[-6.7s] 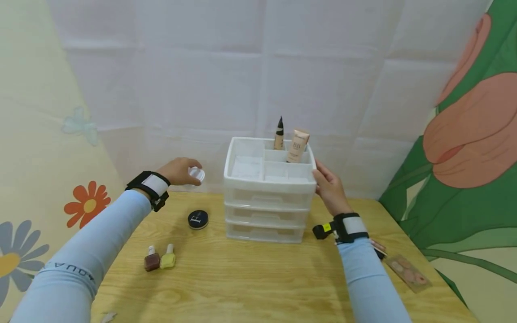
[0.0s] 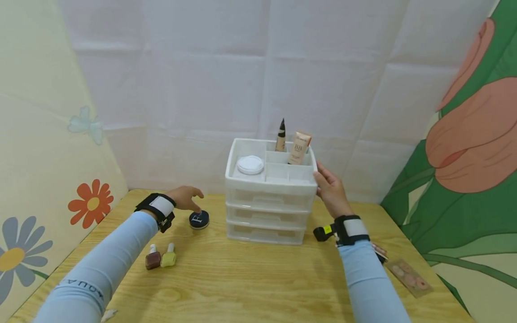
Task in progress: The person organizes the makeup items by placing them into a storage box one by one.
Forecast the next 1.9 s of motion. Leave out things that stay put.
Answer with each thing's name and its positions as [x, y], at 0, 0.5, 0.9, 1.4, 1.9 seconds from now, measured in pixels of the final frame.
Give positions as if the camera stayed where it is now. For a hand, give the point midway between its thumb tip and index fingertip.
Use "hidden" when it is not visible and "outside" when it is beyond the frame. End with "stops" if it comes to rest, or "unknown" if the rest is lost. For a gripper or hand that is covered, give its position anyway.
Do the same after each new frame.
left hand: [212, 205] [213, 214] [215, 218] [215, 218] [211, 209]

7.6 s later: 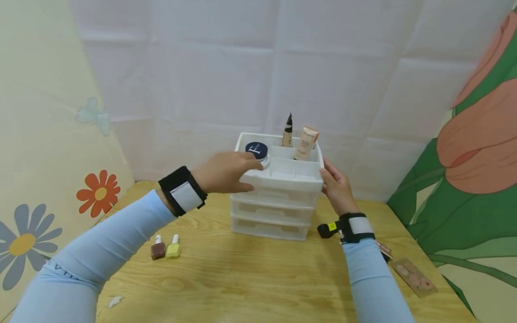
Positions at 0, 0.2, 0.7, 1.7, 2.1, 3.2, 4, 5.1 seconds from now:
clear plastic drawer: [274, 193] [274, 193] [274, 193] [274, 193] [274, 193] [274, 195] [273, 204] [274, 217]
left hand: [268, 181] [271, 192] [281, 206] [292, 197] [292, 194] [292, 198] [293, 212] [294, 233]

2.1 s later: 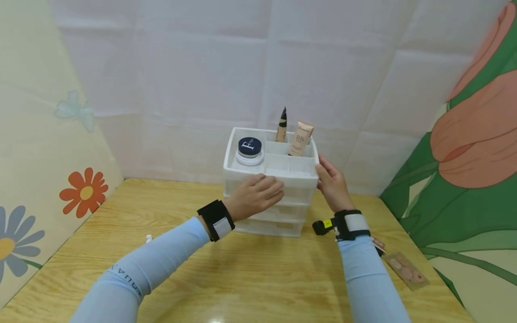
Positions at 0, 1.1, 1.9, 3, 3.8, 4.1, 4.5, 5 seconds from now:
clear plastic drawer: [269, 190] [269, 192] [268, 202] [269, 215] [269, 220] stops
left hand: [287, 191] [287, 196] [288, 210] [290, 231] [291, 239] [287, 240] [265, 232] [213, 203]

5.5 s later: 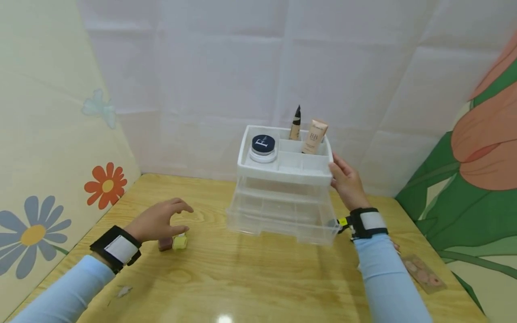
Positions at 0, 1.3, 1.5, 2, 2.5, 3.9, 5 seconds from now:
yellow nail polish bottle: [180, 241] [183, 241] [184, 241] [185, 229] [202, 200] [314, 211] [317, 218]
left hand: [201, 221] [197, 247] [197, 247] [201, 234] [219, 206] [327, 219] [330, 225]

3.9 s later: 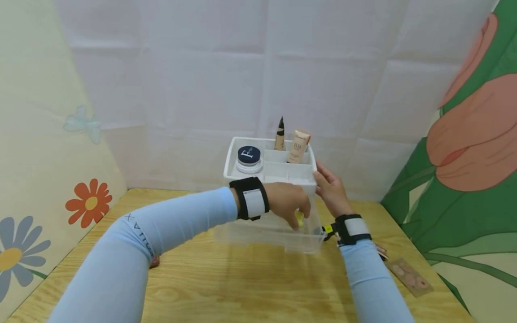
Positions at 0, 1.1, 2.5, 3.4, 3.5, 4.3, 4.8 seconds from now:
left hand: [313, 225] [316, 231] [228, 207] [173, 249] [170, 252] [166, 264] [166, 263]

